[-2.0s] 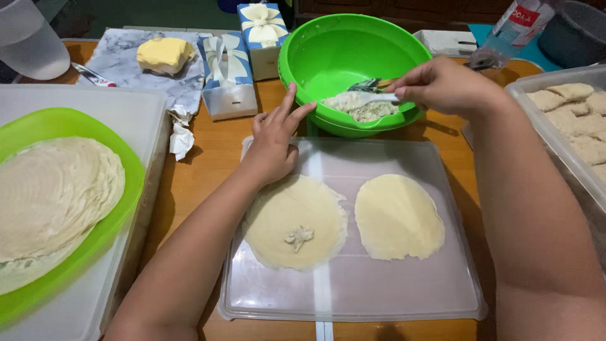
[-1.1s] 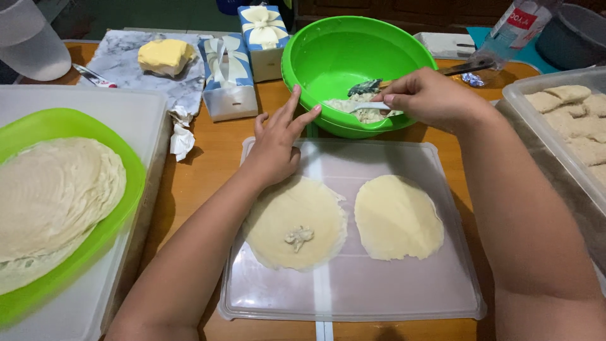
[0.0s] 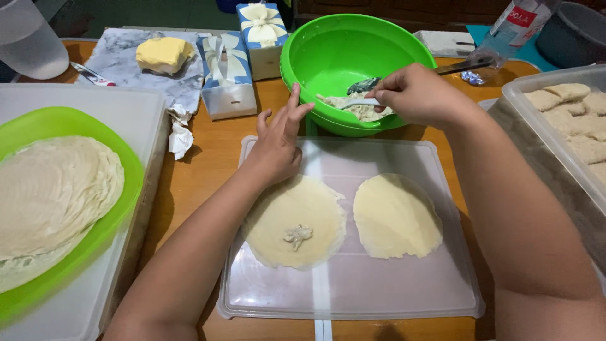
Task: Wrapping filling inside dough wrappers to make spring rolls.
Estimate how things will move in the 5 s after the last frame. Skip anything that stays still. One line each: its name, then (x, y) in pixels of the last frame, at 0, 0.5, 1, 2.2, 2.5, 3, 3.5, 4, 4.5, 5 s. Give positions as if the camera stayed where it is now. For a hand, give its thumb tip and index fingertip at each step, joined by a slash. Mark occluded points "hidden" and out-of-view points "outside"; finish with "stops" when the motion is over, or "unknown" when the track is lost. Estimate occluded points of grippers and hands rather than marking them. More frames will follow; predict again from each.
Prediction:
white plastic spoon: (358, 101) (361, 87) (368, 112) (347, 189) (321, 234) (323, 223) (317, 230) (348, 179) (381, 86) (382, 100)
left hand: (292, 148)/(309, 106) (292, 148)/(301, 102) (292, 148)/(302, 102) (289, 144)/(294, 97) (287, 147)/(294, 99) (289, 148)/(294, 97) (289, 145)/(294, 97) (289, 144)/(299, 95) (287, 149)/(312, 102) (286, 149)/(313, 104)
right hand: (375, 96)/(369, 99) (387, 83)/(379, 87) (386, 107)/(374, 104) (377, 187)/(362, 177) (367, 235)/(349, 228) (362, 238)/(350, 227) (358, 236)/(348, 226) (384, 190)/(372, 179) (407, 84)/(396, 80) (416, 99)/(392, 96)

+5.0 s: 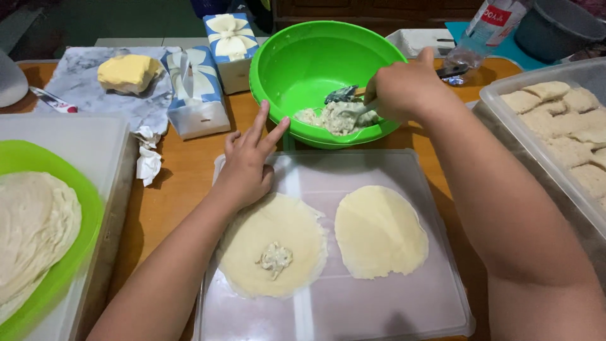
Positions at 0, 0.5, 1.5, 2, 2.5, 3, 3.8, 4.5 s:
white plastic spoon: (363, 110) (358, 116) (405, 195) (406, 240) (405, 242) (421, 235) (415, 241) (412, 245)
right hand: (397, 108)/(373, 105) (374, 107)/(365, 107) (450, 199)/(432, 190) (447, 258)/(435, 245) (460, 262)/(442, 252) (475, 255)/(457, 249) (455, 263)/(445, 252) (457, 266)/(447, 252)

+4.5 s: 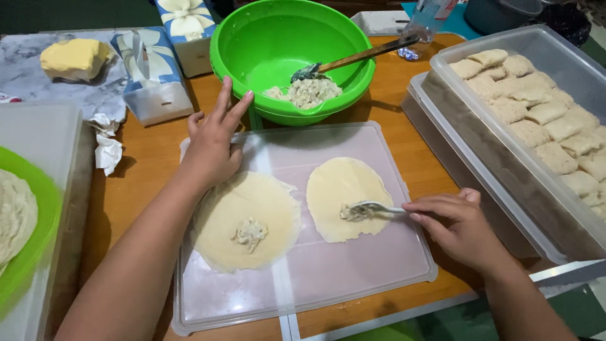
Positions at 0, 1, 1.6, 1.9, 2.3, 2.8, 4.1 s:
white plastic spoon: (377, 207) (320, 96) (337, 86) stops
thin dough wrapper: (348, 199) (348, 199) (348, 199) (348, 199) (347, 195) (347, 195) (343, 184)
left hand: (232, 151)/(250, 96) (224, 149)/(245, 98) (234, 139)/(248, 96) (329, 248)/(327, 238) (334, 252)/(340, 244) (336, 252)/(340, 244) (333, 196)/(336, 192)
right hand: (416, 220)/(407, 209) (333, 74)/(332, 71) (359, 196)/(357, 182) (390, 246)/(386, 235) (388, 241)/(382, 230) (390, 247)/(382, 236) (363, 193)/(359, 186)

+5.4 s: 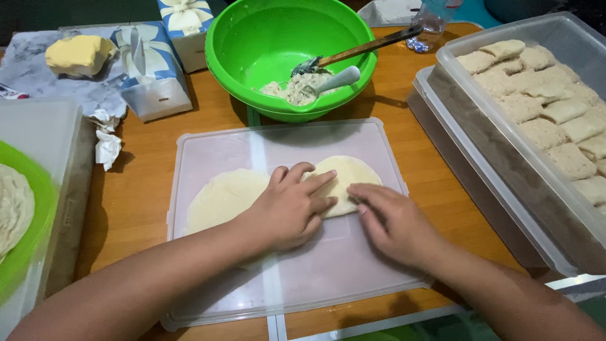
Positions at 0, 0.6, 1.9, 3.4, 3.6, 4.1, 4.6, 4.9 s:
left hand: (319, 218)/(334, 202) (313, 219)/(323, 211) (311, 172)/(313, 161) (331, 175)/(335, 163) (332, 195)/(336, 178) (333, 224)/(336, 184) (338, 209)/(339, 187) (338, 221)/(352, 212)
right hand: (359, 214)/(348, 194) (361, 216)/(352, 191) (328, 240)/(313, 213) (348, 230)/(344, 209) (348, 228)/(342, 209) (353, 231)/(345, 207) (380, 195)/(386, 192) (378, 193)/(383, 188)

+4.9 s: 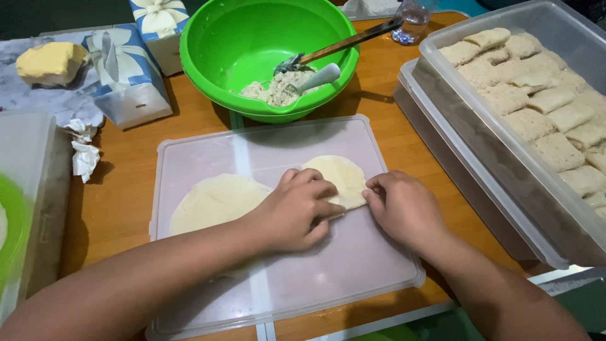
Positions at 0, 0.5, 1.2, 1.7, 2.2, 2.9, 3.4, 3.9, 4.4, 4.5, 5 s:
thin dough wrapper: (339, 181) (340, 190) (329, 194) (331, 189) (331, 188) (325, 184) (323, 185) (326, 189) (328, 195) (330, 193) (329, 189)
left hand: (325, 223)/(339, 213) (327, 176)/(352, 158) (330, 185)/(342, 180) (317, 195)/(337, 184) (319, 193)/(327, 179) (326, 231)/(328, 207) (328, 225)/(322, 217) (327, 243)/(317, 183) (325, 224)/(333, 173) (329, 217)/(336, 170) (325, 198)/(337, 167)
right hand: (366, 192)/(372, 186) (363, 187)/(367, 164) (352, 201)/(351, 190) (351, 219)/(338, 203) (346, 224)/(337, 207) (352, 221)/(335, 205) (347, 225)/(333, 206) (344, 225)/(332, 210) stops

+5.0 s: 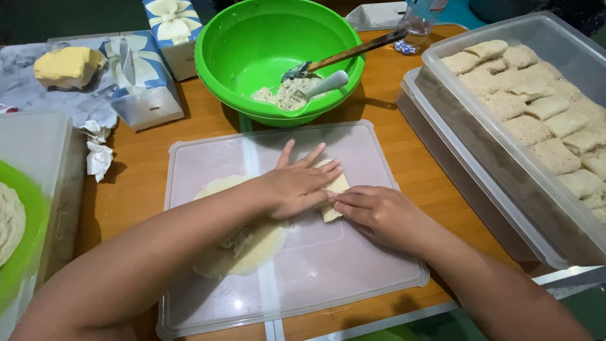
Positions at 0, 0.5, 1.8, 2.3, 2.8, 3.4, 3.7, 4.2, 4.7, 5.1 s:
thin dough wrapper: (334, 188) (333, 188) (328, 183) (329, 181) (328, 184) (327, 179) (328, 181) (330, 176) (326, 172) (323, 170)
left hand: (330, 196)/(342, 167) (331, 184)/(343, 160) (333, 222)/(327, 213) (333, 213)/(327, 202) (322, 190)/(315, 188) (323, 203)/(322, 195) (321, 208)/(323, 190) (321, 185)/(313, 180) (311, 166)/(312, 165) (307, 167)/(316, 153)
right hand: (351, 222)/(334, 207) (353, 220)/(334, 204) (348, 219)/(341, 205) (349, 209)/(340, 198) (338, 184)/(332, 183) (344, 185)/(340, 172) (343, 203)/(336, 182) (342, 183)/(331, 173) (334, 163)/(328, 158) (327, 158)/(327, 154)

